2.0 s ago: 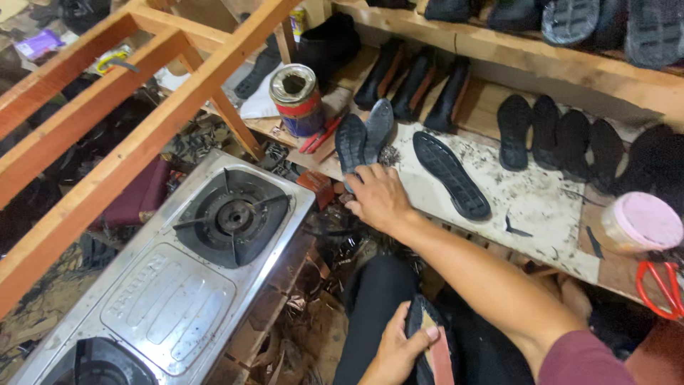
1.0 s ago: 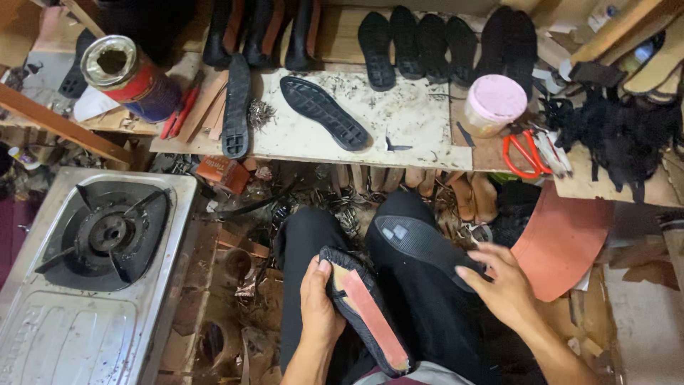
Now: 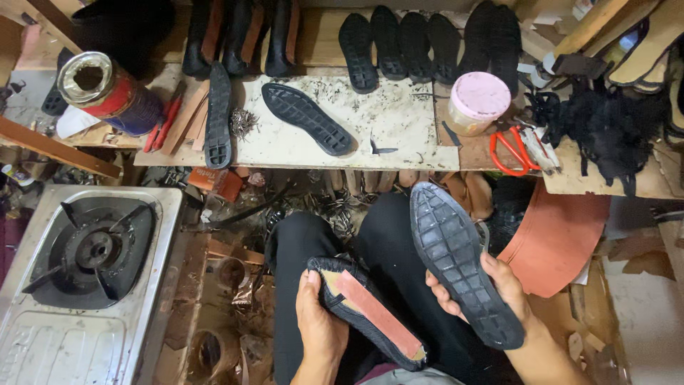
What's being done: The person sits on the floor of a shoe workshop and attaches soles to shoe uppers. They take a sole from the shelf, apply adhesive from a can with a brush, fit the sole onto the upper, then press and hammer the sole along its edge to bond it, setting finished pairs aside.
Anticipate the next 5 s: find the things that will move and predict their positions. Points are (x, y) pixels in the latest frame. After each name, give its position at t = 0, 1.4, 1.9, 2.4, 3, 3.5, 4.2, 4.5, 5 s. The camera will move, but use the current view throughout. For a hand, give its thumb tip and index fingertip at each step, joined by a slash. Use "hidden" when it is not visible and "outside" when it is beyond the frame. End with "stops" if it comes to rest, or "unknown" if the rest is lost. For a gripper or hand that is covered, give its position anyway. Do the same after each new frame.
black rubber sole: (462, 264) (421, 307) (412, 323) (400, 320) (397, 322) (383, 339) (363, 351) (359, 356) (351, 367)
black shoe upper on wooden last: (369, 312) (371, 298) (360, 298) (361, 296) (365, 298) (370, 317) (353, 330) (350, 337) (350, 341)
left hand: (311, 274)/(325, 269) (307, 266)/(318, 241) (314, 267)/(339, 250) (324, 272)/(350, 254) (358, 297)/(357, 263) (336, 312)/(343, 288) (323, 343)/(321, 325) (321, 344)/(320, 335) (311, 361)/(308, 355)
right hand: (488, 253)/(439, 252) (453, 311)/(411, 301) (426, 324)/(411, 310) (413, 315)/(402, 304) (415, 319)/(403, 308) (403, 345)/(395, 331) (374, 356)/(376, 346) (365, 360)/(365, 349) (369, 364)/(374, 358)

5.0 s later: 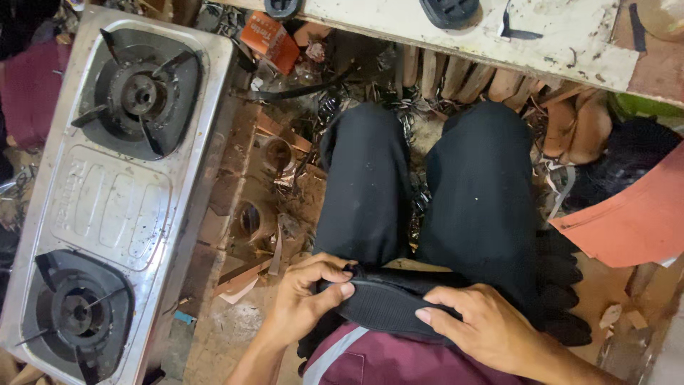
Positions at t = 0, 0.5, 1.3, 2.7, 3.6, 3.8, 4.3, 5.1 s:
black rubber sole: (395, 308) (398, 316) (441, 268) (454, 236) (453, 270) (451, 288) (439, 312) (395, 308)
black shoe upper on wooden last: (401, 281) (411, 286) (431, 234) (460, 209) (457, 241) (457, 263) (443, 286) (405, 282)
left hand: (353, 289)/(350, 281) (374, 291)/(365, 276) (379, 271)/(377, 248) (459, 203)/(447, 182) (475, 255)/(464, 215) (475, 271)/(460, 239) (459, 302)/(455, 272) (399, 317)/(394, 283)
right hand: (418, 313)/(422, 306) (430, 322)/(427, 310) (489, 268)/(500, 212) (470, 223)/(480, 209) (472, 267)/(485, 248) (469, 283)/(486, 262) (451, 298)/(469, 282) (418, 316)/(421, 298)

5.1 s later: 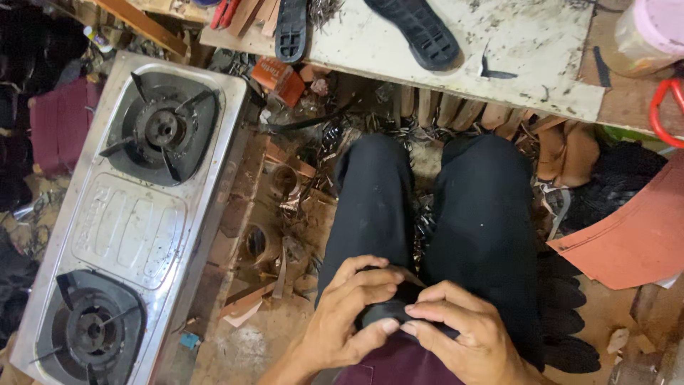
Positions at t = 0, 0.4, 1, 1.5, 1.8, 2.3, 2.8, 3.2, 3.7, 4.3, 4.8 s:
black rubber sole: (389, 319) (370, 334) (373, 330) (386, 328) (388, 330) (413, 324) (430, 327) (435, 335) (431, 348) (424, 352) (445, 379)
black shoe upper on wooden last: (398, 294) (380, 306) (380, 305) (386, 305) (387, 306) (406, 306) (431, 308) (430, 317) (431, 327) (419, 334) (426, 352)
left hand: (392, 326)/(387, 295) (359, 345)/(355, 307) (367, 338)/(363, 312) (372, 334)/(363, 312) (373, 338)/(364, 317) (374, 345)/(381, 297) (421, 338)/(428, 283) (408, 354)/(427, 299) (401, 360)/(430, 306) (405, 364)/(435, 313) (399, 384)/(428, 341)
right hand: (411, 328)/(413, 310) (397, 341)/(393, 328) (386, 335)/(388, 324) (404, 331)/(415, 313) (403, 330)/(419, 321) (436, 329)/(442, 300) (435, 328)/(448, 315) (441, 345)/(444, 300) (458, 348)/(468, 332) (442, 357)/(444, 322) (469, 383)/(461, 348)

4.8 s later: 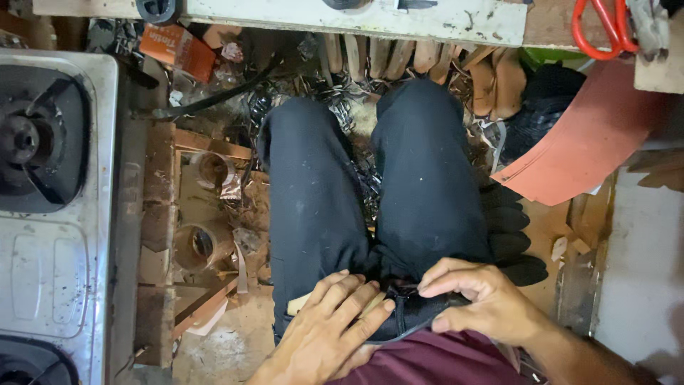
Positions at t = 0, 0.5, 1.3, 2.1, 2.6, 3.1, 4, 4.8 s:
black rubber sole: (414, 330) (351, 267) (354, 254) (361, 243) (376, 233) (390, 318) (372, 299) (382, 296)
black shoe upper on wooden last: (392, 310) (387, 257) (384, 243) (388, 239) (404, 237) (382, 289) (373, 267) (377, 270)
left hand: (371, 349)/(390, 302) (341, 288)/(335, 200) (351, 229)/(343, 170) (341, 193)/(338, 145) (352, 203)/(315, 153) (360, 338)/(365, 278) (346, 310)/(354, 253) (351, 330)/(357, 258)
right hand: (437, 326)/(425, 296) (430, 288)/(378, 229) (392, 277)/(387, 230) (394, 270)/(381, 230) (417, 220)/(380, 214) (394, 262)/(377, 245) (395, 288)/(394, 224) (410, 292)/(392, 245)

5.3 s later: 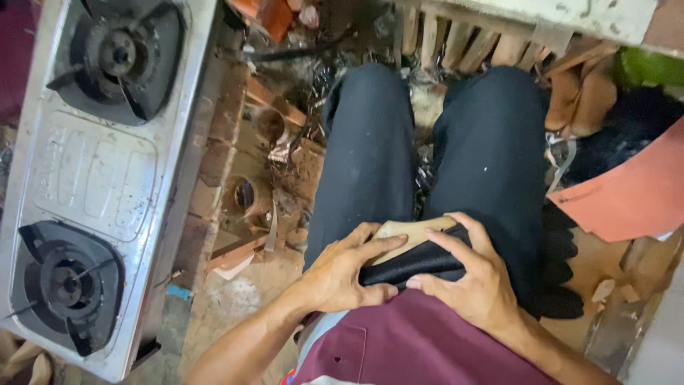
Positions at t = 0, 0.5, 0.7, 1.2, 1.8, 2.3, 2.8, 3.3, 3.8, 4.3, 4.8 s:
black rubber sole: (415, 280) (421, 296) (422, 270) (426, 265) (351, 248) (349, 222) (446, 263) (464, 268) (459, 241) (465, 215) (468, 216)
black shoe upper on wooden last: (411, 253) (422, 266) (428, 245) (437, 238) (370, 249) (372, 238) (421, 264) (433, 264) (429, 245) (434, 220) (435, 224)
hammer with white handle: hidden hidden hidden hidden hidden outside outside (582, 284) (519, 276) (531, 268) (537, 262)
left hand: (392, 298)/(404, 238) (386, 308)/(417, 248) (383, 268)/(402, 207) (397, 253)/(392, 195) (299, 199)/(333, 183) (307, 180)/(344, 165) (421, 159)/(443, 165) (444, 163)/(452, 176) (447, 155)/(449, 157) (459, 147)/(462, 151) (462, 154)/(462, 161)
right hand: (415, 284)/(434, 232) (456, 257)/(444, 210) (475, 241)/(446, 227) (482, 250)/(476, 224) (498, 237)/(485, 211) outside outside (589, 273)/(582, 232) (491, 271)/(485, 253) (509, 262)/(500, 245) (513, 251)/(505, 235)

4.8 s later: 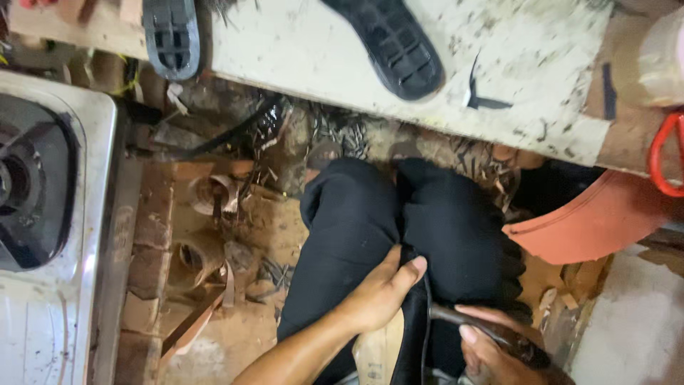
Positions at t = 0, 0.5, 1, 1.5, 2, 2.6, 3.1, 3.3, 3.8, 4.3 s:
black rubber sole: (429, 321) (426, 324) (432, 315) (448, 334) outside outside (456, 384) (444, 349) (423, 283) (424, 287)
black shoe upper on wooden last: (398, 332) (396, 335) (403, 327) (394, 367) outside outside outside outside (396, 275) (399, 279)
hammer with white handle: (492, 340) (497, 320) (500, 295) (533, 337) outside outside outside outside outside outside
left hand: (418, 260)/(417, 246) (419, 263)/(405, 244) (445, 319)/(417, 259) (463, 364)/(444, 278) outside outside outside outside (391, 272)/(416, 280) (391, 286)/(399, 259)
right hand: (471, 331)/(462, 307) (464, 299)/(457, 286) (466, 279)/(456, 275) (511, 328)/(489, 292) outside outside outside/(511, 325) outside/(617, 355) outside outside/(442, 375)

